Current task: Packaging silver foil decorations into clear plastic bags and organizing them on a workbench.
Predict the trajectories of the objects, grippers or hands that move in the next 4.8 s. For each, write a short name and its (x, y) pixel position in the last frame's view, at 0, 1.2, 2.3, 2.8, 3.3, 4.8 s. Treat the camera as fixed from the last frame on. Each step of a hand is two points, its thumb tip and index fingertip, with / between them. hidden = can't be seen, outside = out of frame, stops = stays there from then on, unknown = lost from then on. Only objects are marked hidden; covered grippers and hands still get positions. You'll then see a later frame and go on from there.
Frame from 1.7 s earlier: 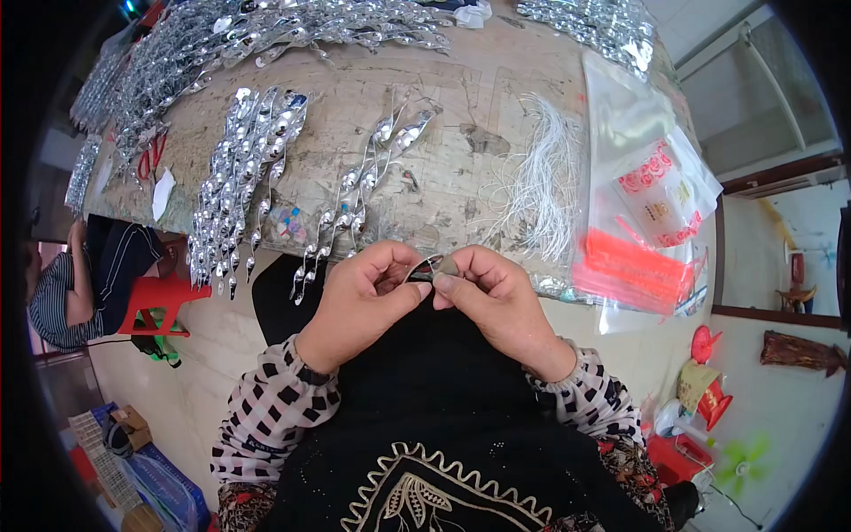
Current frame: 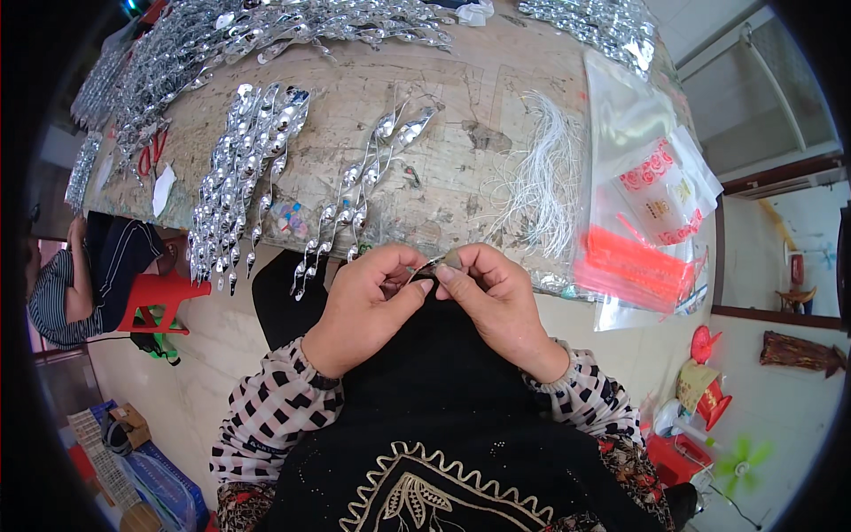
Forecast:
left hand: (425, 286)/(423, 269) (421, 279)/(417, 267) (409, 265)/(407, 265) (410, 267)/(408, 261) (412, 270)/(413, 263) (421, 280)/(405, 276)

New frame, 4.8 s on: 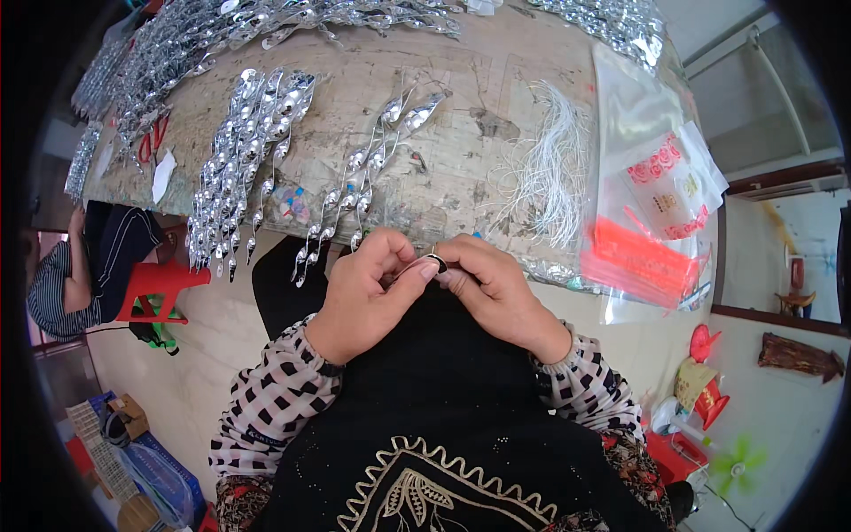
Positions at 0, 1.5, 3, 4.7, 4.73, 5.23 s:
twisted silver foil decoration: (412, 267) (412, 279) (397, 303) (379, 272) (380, 270) (359, 262)
thin silver hanging string: (435, 258) (435, 274) (438, 307) (473, 225) (474, 224) (443, 227)
left hand: (427, 267)/(410, 262) (425, 282)/(410, 271) (420, 307)/(419, 296) (407, 260)/(412, 251) (406, 260)/(411, 251) (386, 247)/(383, 237)
right hand: (441, 275)/(433, 260) (437, 289)/(424, 282) (441, 286)/(430, 283) (513, 203)/(518, 201) (517, 204)/(521, 201) (490, 214)/(490, 207)

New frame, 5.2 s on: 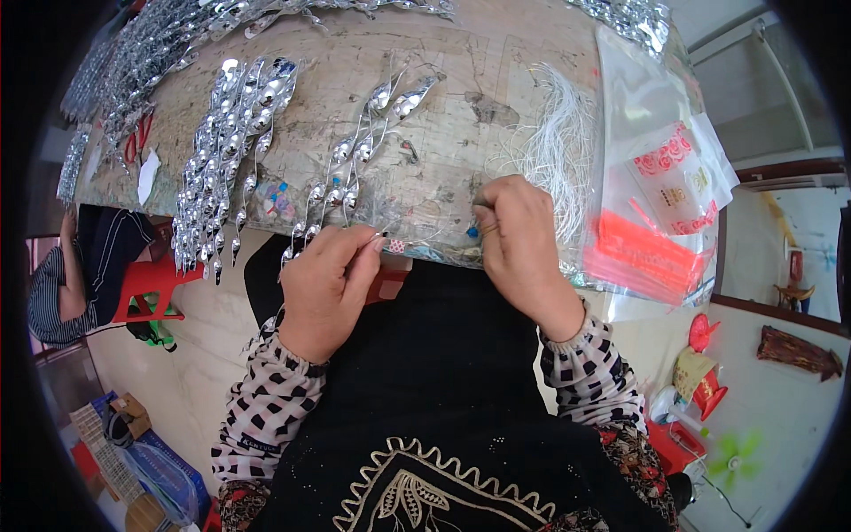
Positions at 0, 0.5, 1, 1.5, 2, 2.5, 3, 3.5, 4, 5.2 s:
twisted silver foil decoration: (346, 263) (302, 294) (292, 301) (292, 302) (293, 304) (290, 304) (345, 265) (290, 333) (283, 446) hidden
thin silver hanging string: (436, 223) (431, 236) (429, 240) (426, 240) (425, 242) (428, 240) (431, 202) (383, 227) (328, 426) (394, 305)
left hand: (375, 246)/(371, 236) (381, 256)/(380, 241) (392, 270)/(393, 254) (394, 273)/(395, 256) (397, 275)/(396, 259) (396, 274)/(393, 259) (368, 253)/(372, 229) (328, 315)/(349, 293) (303, 436)/(372, 395) (375, 313)/(380, 313)
right hand: (488, 208)/(488, 201) (465, 210)/(461, 195) (469, 211)/(465, 196) (456, 209)/(458, 195) (455, 209)/(456, 196) (469, 205)/(465, 192) (485, 148)/(479, 151) (442, 151)/(437, 161) (315, 449)/(340, 419) (437, 311)/(431, 297)

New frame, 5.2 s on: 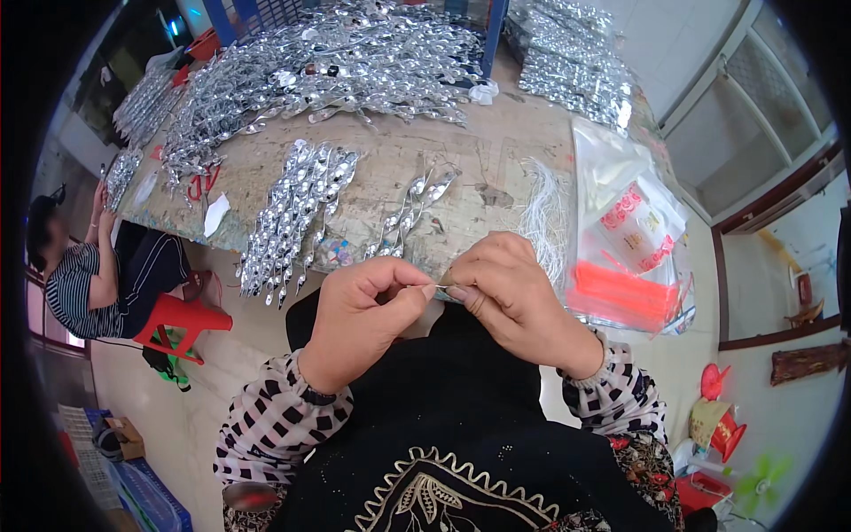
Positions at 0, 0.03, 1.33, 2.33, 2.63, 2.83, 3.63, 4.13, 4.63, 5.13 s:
twisted silver foil decoration: hidden hidden hidden hidden hidden hidden hidden hidden (338, 347) (279, 205)
thin silver hanging string: (437, 286) (439, 284) (435, 289) (387, 265) (389, 277) (389, 279) (376, 274) (431, 227) (410, 234) hidden
left hand: (427, 288)/(429, 292) (429, 286)/(430, 290) (376, 314)/(382, 313) (378, 272)/(383, 272) (383, 281)/(383, 280) (383, 278)/(386, 282) (365, 280)/(368, 285) (379, 308)/(384, 313) (352, 326)/(372, 327) (289, 205)/(291, 186)
right hand: (460, 292)/(457, 281) (461, 290)/(458, 280) (486, 268)/(467, 287) (415, 303)/(398, 285) (411, 284)/(398, 258) (403, 279)/(389, 255) (378, 278)/(376, 238) (491, 147)/(504, 121) (441, 206)/(447, 188) (458, 235)/(457, 228)

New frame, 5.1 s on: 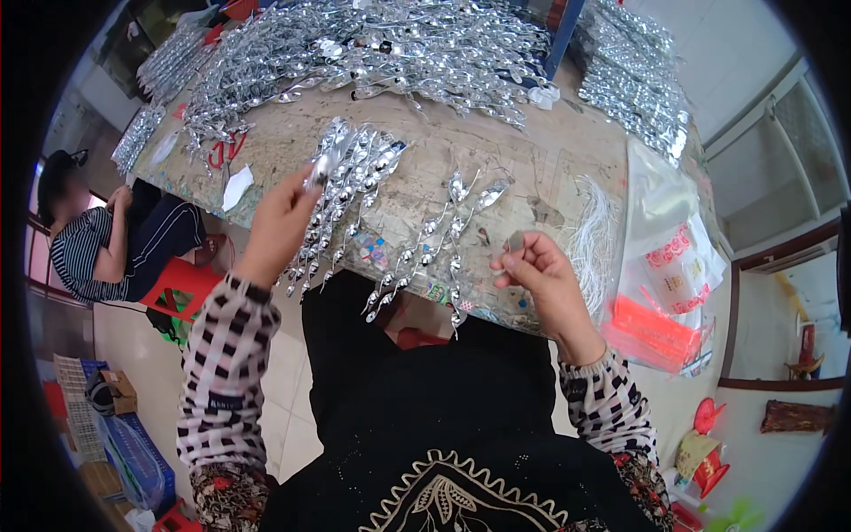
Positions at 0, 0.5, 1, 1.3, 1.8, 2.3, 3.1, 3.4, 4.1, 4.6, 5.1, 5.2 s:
twisted silver foil decoration: (455, 245) (455, 245) (453, 244) (450, 238) (457, 232) (421, 263) (459, 296) (479, 294) (449, 289) stops
thin silver hanging string: hidden hidden hidden hidden hidden hidden hidden hidden (484, 302) (480, 277) stops
left hand: (321, 194)/(324, 172) (340, 185)/(340, 164) (424, 269)/(419, 237) (421, 267)/(421, 236) (416, 233)/(414, 206) (437, 246)/(447, 254) (494, 299)/(493, 295) (513, 295)/(505, 296) (479, 299)/(470, 306) (448, 288)/(462, 293) (451, 296)/(455, 293) (451, 298)/(455, 293)
right hand: (509, 256)/(508, 248) (493, 304)/(495, 293) (448, 267)/(468, 266) (454, 258)/(467, 265) (427, 281)/(435, 285) (457, 315)/(456, 301) (542, 288)/(545, 278) (536, 298)/(539, 288) (500, 310)/(503, 305) (491, 293)/(489, 292) stops

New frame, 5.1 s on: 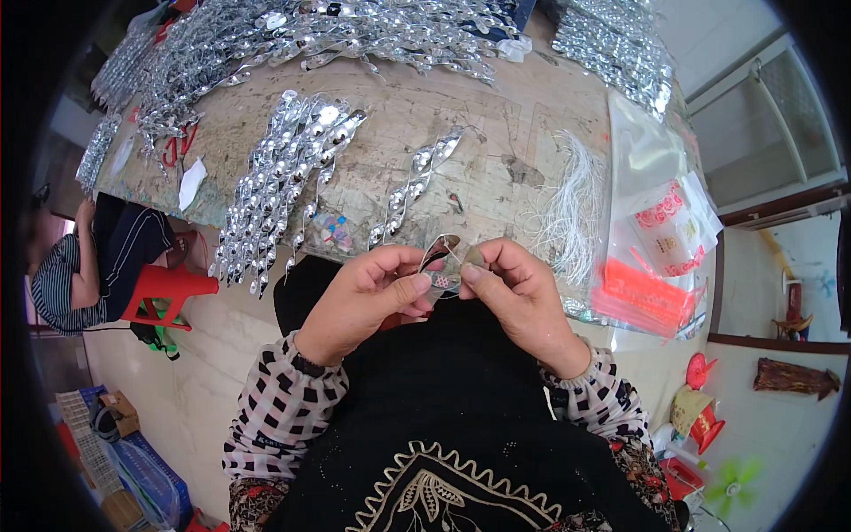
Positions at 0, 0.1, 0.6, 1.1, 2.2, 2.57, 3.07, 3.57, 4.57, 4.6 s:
twisted silver foil decoration: (420, 267) (420, 268) (418, 273) (408, 289) (392, 299) (391, 300) (396, 303) (389, 297) (399, 292) (399, 292)
thin silver hanging string: (452, 255) (452, 256) (452, 259) (455, 275) (461, 292) (460, 293) (468, 280) (458, 262) (454, 242) (454, 242)
left hand: (423, 277)/(429, 272) (424, 280)/(429, 272) (432, 296)/(440, 262) (432, 301)/(446, 258) (426, 285)/(445, 261) (433, 287)/(448, 267) (435, 291)/(446, 274) (417, 285)/(426, 268) stops
right hand: (467, 272)/(465, 271) (468, 272)/(465, 270) (462, 268)/(460, 267) (461, 269)/(455, 272) (463, 284)/(458, 282) (457, 282)/(454, 283) (459, 276)/(459, 266) (483, 237)/(479, 240) (476, 217)/(477, 213) (478, 218)/(480, 215)

